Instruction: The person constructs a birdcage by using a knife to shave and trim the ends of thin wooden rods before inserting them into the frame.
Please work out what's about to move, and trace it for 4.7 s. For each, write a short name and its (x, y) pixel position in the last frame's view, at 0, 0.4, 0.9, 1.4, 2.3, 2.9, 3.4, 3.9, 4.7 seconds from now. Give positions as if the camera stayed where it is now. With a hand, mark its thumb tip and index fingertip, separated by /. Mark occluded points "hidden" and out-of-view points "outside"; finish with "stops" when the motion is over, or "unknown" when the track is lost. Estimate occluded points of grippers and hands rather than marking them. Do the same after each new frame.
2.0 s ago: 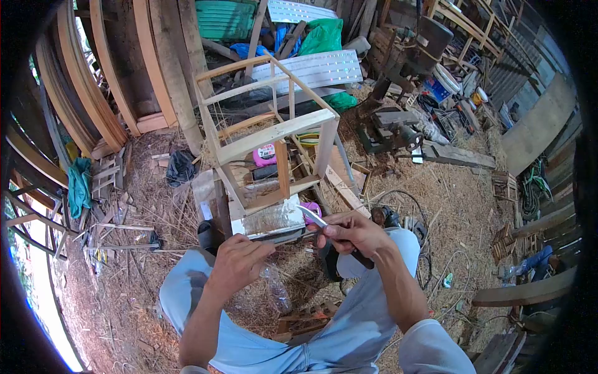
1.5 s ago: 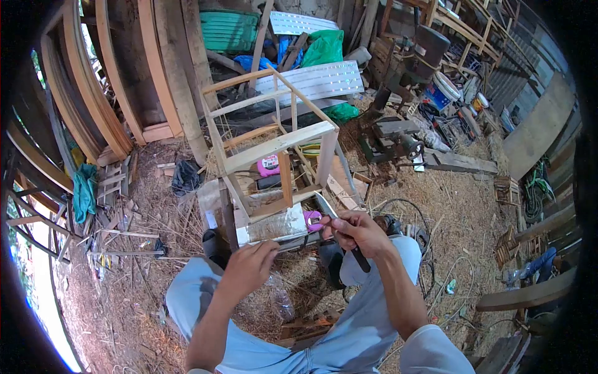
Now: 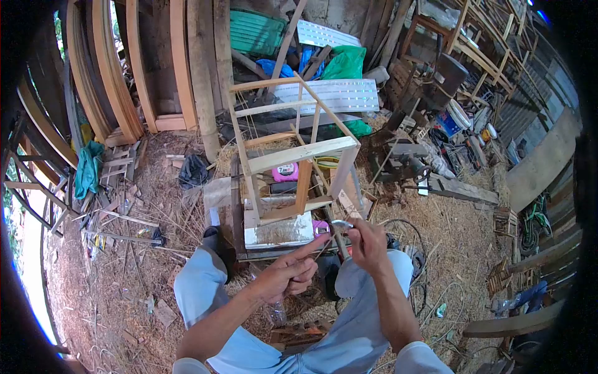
knife with black handle: (348, 227) (315, 258) (334, 232) (331, 226) (322, 228) (314, 232) (364, 205) (311, 242) (314, 251)
thin wooden rod: (320, 249) (318, 254) (321, 253) (317, 245) (309, 249) (308, 244) (304, 235) (304, 254) (306, 259)
left hand: (312, 257)/(325, 237) (313, 263)/(322, 236) (312, 262)/(322, 241) (309, 251)/(319, 234) (302, 252)/(314, 239) (301, 247)/(310, 232) (291, 256)/(301, 249) (303, 258)/(311, 245) (303, 259)/(316, 254)
right hand: (345, 229)/(348, 226) (319, 257)/(327, 253) (337, 237)/(334, 226) (333, 229)/(325, 222) (326, 230)/(333, 231) (317, 235)/(324, 233) (373, 210)/(367, 211) (317, 241)/(323, 239) (314, 252)/(320, 244)

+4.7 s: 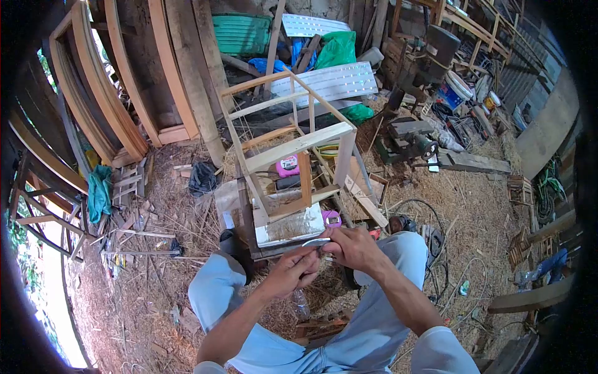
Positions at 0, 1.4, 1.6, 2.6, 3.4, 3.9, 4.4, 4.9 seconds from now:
knife with black handle: (322, 242) (349, 226) (343, 214) (313, 235) (315, 232) (325, 223) (318, 241) (384, 182)
thin wooden rod: (316, 252) (309, 225) (302, 224) (319, 227) (315, 228) (319, 237) (327, 233) (335, 246)
left hand: (312, 252)/(326, 245) (302, 237)/(308, 217) (299, 236)/(304, 213) (316, 243)/(317, 219) (313, 239)/(316, 212) (312, 241)/(320, 226) (319, 244)/(325, 224) (320, 258)/(332, 238)
right hand: (322, 244)/(328, 235) (346, 219)/(341, 201) (346, 216)/(342, 197) (333, 221)/(337, 220) (329, 230)/(330, 217) (334, 223)/(335, 214) (337, 225)/(339, 223) (382, 185)/(385, 186)

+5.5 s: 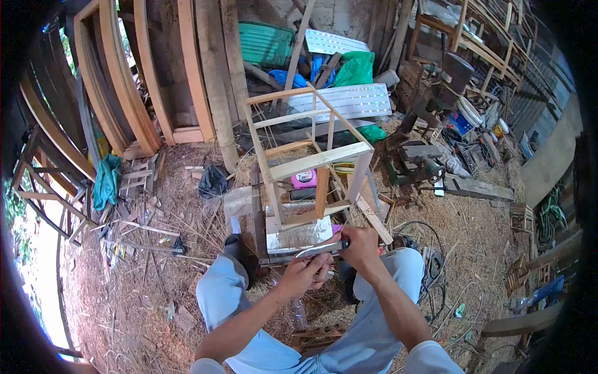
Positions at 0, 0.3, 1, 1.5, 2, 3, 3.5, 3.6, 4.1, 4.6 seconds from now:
knife with black handle: (329, 248) (379, 199) (346, 226) (404, 200) (319, 254) (320, 229) (357, 229) (351, 247) (398, 256) (314, 311)
thin wooden rod: (331, 245) (338, 255) (332, 249) (343, 252) (329, 248) (310, 245) (334, 259) (326, 273) (314, 298) (300, 316)
left hand: (326, 252)/(333, 260) (330, 262)/(341, 247) (324, 255)/(333, 237) (330, 271)/(339, 255) (325, 255)/(329, 233) (304, 232)/(304, 228) (322, 281)/(320, 262) (312, 292)/(316, 275) (273, 309)/(274, 301) (298, 321)/(298, 321)
right hand: (338, 243)/(341, 236) (373, 208)/(379, 211) (357, 226)/(362, 223) (395, 200)/(396, 205) (333, 239)/(337, 238) (318, 251)/(316, 242) (356, 244)/(355, 240) (349, 266)/(348, 259) (399, 263)/(383, 250) (311, 310)/(291, 310)

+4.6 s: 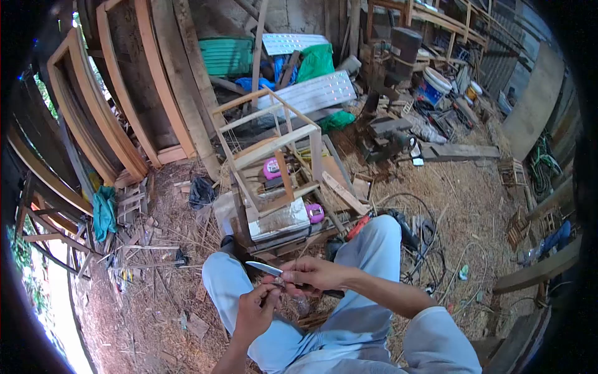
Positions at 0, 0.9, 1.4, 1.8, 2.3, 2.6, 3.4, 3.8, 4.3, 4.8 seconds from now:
knife with black handle: (288, 276) (306, 266) (345, 226) (288, 269) (307, 262) (318, 241) (364, 198) (344, 217) (353, 194) (340, 203)
thin wooden rod: (278, 283) (289, 285) (294, 262) (282, 275) (290, 275) (289, 273) (291, 249) (288, 246) (288, 234) (286, 226)
left hand: (277, 289)/(279, 290) (274, 306)/(282, 303) (263, 297)/(270, 296) (279, 276)/(279, 273) (273, 291)/(278, 290) (264, 295)/(270, 295) (236, 292)/(241, 288) (244, 274)/(249, 270) (240, 280)/(243, 277) (247, 264)/(250, 256)
right hand: (283, 274)/(268, 278) (303, 267)/(294, 275) (341, 213)/(327, 220) (291, 263)/(280, 269) (303, 259)/(304, 267) (318, 239)/(319, 247) (361, 187)/(349, 194) (346, 201)/(330, 207) (342, 179)/(338, 180) (330, 182)/(328, 185)

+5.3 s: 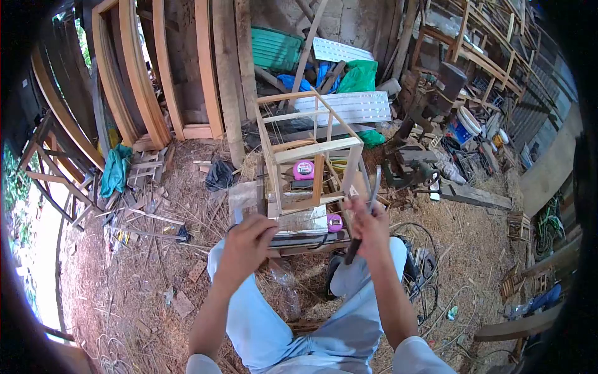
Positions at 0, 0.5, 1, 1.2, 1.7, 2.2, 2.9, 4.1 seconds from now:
knife with black handle: (366, 215) (366, 203) (365, 186) (365, 185) (364, 182) (369, 181) (368, 197) hidden
thin wooden rod: (318, 211) (315, 199) (335, 188) (337, 184) (341, 182) (338, 178) (332, 183) (345, 175)
left hand: (272, 230)/(278, 223) (254, 205)/(256, 201) (281, 189)/(289, 190) (280, 187)/(288, 185) (280, 185)/(290, 185) (288, 185)/(297, 181) (298, 182)/(306, 180) (304, 181)/(311, 181)
right hand: (348, 201)/(344, 203) (368, 182)/(359, 188) (372, 168)/(365, 176) (371, 167)/(363, 173) (365, 168)/(358, 173) (367, 165)/(360, 169) (360, 181)/(358, 188) (357, 172)/(360, 170)

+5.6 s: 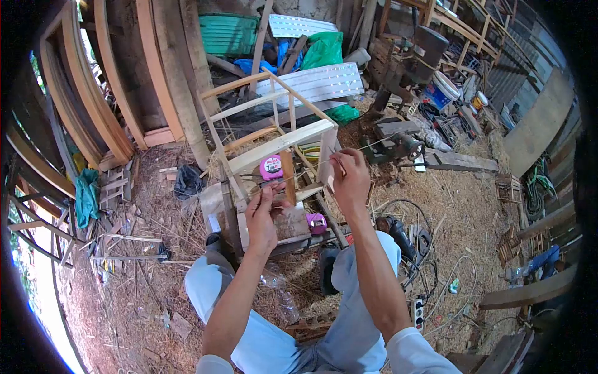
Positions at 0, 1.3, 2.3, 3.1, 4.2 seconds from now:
knife with black handle: hidden (344, 152) (321, 201) hidden (295, 223)
thin wooden rod: (320, 165) (305, 185) (277, 197) (294, 215) (293, 238)
left hand: (265, 186)/(276, 181) (273, 187)/(283, 187) (287, 200)/(289, 191) (273, 219)/(282, 213) (284, 243)/(286, 239)
right hand: (337, 160)/(338, 155) (336, 158)/(338, 150) (314, 196)/(313, 187) (313, 218)/(307, 215) (301, 229)/(298, 230)

